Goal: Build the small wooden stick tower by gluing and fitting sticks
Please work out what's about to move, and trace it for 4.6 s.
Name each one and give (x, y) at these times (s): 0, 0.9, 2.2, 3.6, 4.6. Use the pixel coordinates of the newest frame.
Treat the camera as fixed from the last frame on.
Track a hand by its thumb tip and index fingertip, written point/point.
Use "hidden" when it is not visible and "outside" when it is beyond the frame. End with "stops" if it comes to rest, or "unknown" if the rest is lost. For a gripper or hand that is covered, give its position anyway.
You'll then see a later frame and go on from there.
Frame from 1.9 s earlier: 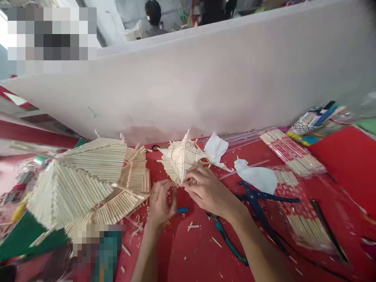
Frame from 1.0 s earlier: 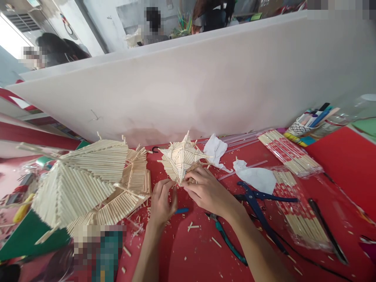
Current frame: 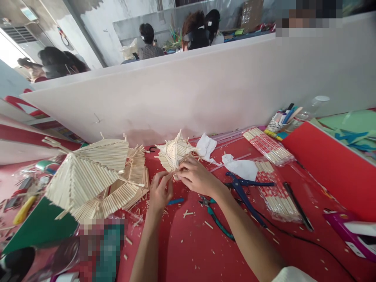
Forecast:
blue hot glue gun: (210, 201) (207, 183) (218, 189) (215, 184) (200, 186)
short wooden stick piece: (174, 173) (170, 174) (170, 176) (169, 176) (192, 224)
left hand: (169, 180)/(173, 177) (169, 179)/(171, 177) (168, 178)/(169, 176) (166, 178)/(168, 177) (189, 224)/(195, 224)
right hand: (179, 176)/(173, 176) (214, 174)/(214, 174) (226, 195)/(217, 186) (208, 193)/(211, 189) (209, 192)/(206, 188)

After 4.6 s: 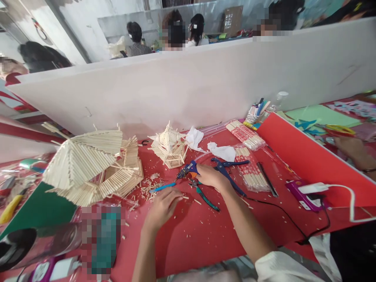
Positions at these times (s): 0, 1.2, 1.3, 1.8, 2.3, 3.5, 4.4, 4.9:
short wooden stick piece: (183, 197) (167, 204) (165, 204) (165, 203) (167, 204) (170, 206) (170, 207) (173, 200)
long wooden chopstick: hidden hidden hidden hidden hidden hidden (236, 142) (192, 183)
long wooden chopstick: hidden hidden hidden hidden hidden hidden (238, 142) (193, 182)
clear chopstick wrapper with red print: hidden hidden hidden hidden hidden hidden (237, 142) (192, 183)
left hand: (179, 198)/(185, 198) (164, 208)/(167, 201) (162, 206)/(165, 198) (162, 207)/(164, 201) (162, 209)/(166, 201) (166, 210)/(170, 204) (170, 211)/(172, 209) (170, 205)/(172, 205)
right hand: (198, 175)/(195, 172) (231, 168)/(228, 166) (236, 168)/(232, 166) (240, 175)/(237, 174) (235, 188)/(230, 184) (242, 166)/(243, 163) (236, 147)/(232, 144) (188, 197)/(187, 191)

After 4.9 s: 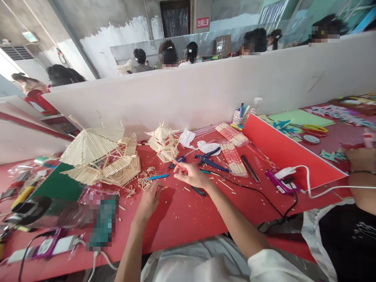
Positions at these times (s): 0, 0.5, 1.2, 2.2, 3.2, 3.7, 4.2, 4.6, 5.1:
short wooden stick piece: (165, 184) (168, 177) (171, 182) (171, 181) (172, 180) (170, 182) stops
long wooden chopstick: (179, 165) (178, 162) (170, 170) (172, 169) (176, 167) (173, 167) (169, 171) (180, 167) (176, 168)
long wooden chopstick: (180, 164) (178, 161) (171, 169) (173, 168) (177, 167) (174, 166) (169, 171) (181, 167) (176, 168)
clear chopstick wrapper with red print: (179, 165) (178, 162) (170, 170) (172, 169) (176, 167) (173, 167) (169, 171) (180, 167) (176, 168)
left hand: (161, 187)/(164, 188) (168, 179)/(169, 177) (171, 182)/(172, 183) (170, 182)/(172, 182) (169, 182)/(170, 183) (171, 182)/(172, 182) (172, 183)/(173, 183) (167, 184)/(168, 185) (165, 177)/(167, 177)
right hand: (175, 175)/(175, 173) (177, 174)/(177, 175) (174, 179)/(173, 181) (173, 179)/(173, 180) (173, 179)/(174, 178) (174, 179)/(173, 179) (173, 181)/(172, 180) (177, 169)/(174, 172) (177, 171)/(173, 177)

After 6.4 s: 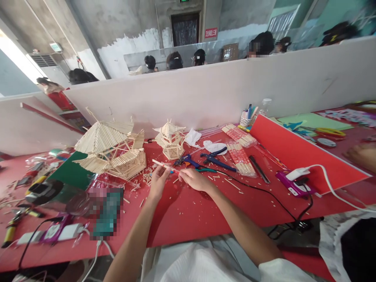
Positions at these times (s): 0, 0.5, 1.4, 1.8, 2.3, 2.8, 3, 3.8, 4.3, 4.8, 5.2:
long wooden chopstick: (166, 167) (167, 169) (177, 172) (175, 171) (181, 167) (179, 165) (179, 166) (179, 163) (179, 166) (177, 169) (177, 169)
long wooden chopstick: (167, 166) (168, 168) (178, 171) (176, 170) (182, 166) (180, 164) (179, 165) (179, 163) (179, 165) (177, 168) (177, 168)
clear chopstick wrapper with red print: (166, 167) (164, 167) (163, 167) (158, 169) (169, 170) (162, 160) (158, 158) (144, 165) (121, 177) (113, 176) (109, 181)
left hand: (170, 168)/(171, 167) (151, 163)/(155, 164) (167, 167)/(168, 168) (168, 167)/(169, 168) (176, 174)/(174, 175) (175, 172)/(177, 166) (168, 168)/(170, 164) (161, 169)/(158, 168) (138, 180)/(130, 177) (129, 179)/(120, 177) (137, 181)/(128, 176)
right hand: (178, 172)/(182, 182) (186, 174)/(190, 182) (187, 168)/(186, 176) (179, 174)/(181, 183) (181, 169)/(183, 178) (181, 168)/(183, 177) (180, 171)/(181, 177) (181, 170)/(181, 174) (181, 172)/(182, 177) (180, 174)/(182, 180) (179, 175)/(183, 182)

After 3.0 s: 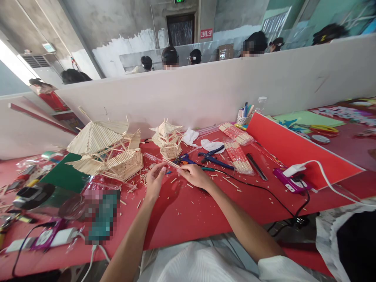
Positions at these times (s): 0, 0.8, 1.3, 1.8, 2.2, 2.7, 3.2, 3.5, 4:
clear chopstick wrapper with red print: (154, 158) (140, 165) (116, 178) (108, 178) (104, 183) (104, 183) (99, 183) (97, 184) (96, 185)
left hand: (165, 168)/(167, 164) (158, 169)/(155, 168) (134, 181)/(126, 178) (125, 180)/(116, 178) (133, 182)/(124, 178) (141, 182)/(137, 178) (111, 194)/(112, 189) (114, 190)/(114, 182) (113, 186)/(114, 181)

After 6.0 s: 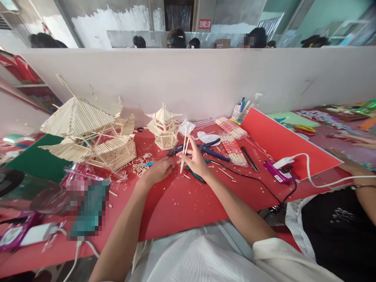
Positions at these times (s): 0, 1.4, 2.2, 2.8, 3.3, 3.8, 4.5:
long wooden chopstick: (184, 150) (181, 147) (166, 154) (171, 152) (147, 136) (150, 136) (153, 137)
long wooden chopstick: (186, 150) (203, 140) (178, 157) (185, 155) (168, 172) (172, 175) (168, 178)
left hand: (171, 168)/(173, 169) (165, 151)/(169, 148) (154, 142)/(152, 139) (174, 153)/(171, 154) (159, 145)/(157, 144) (160, 145)/(159, 145) (164, 146)/(160, 147)
right hand: (179, 154)/(187, 136) (194, 143)/(192, 143) (174, 167)/(176, 171) (178, 158)/(176, 159) (175, 173)/(167, 174) (171, 176)/(166, 175) (171, 180)/(164, 176)

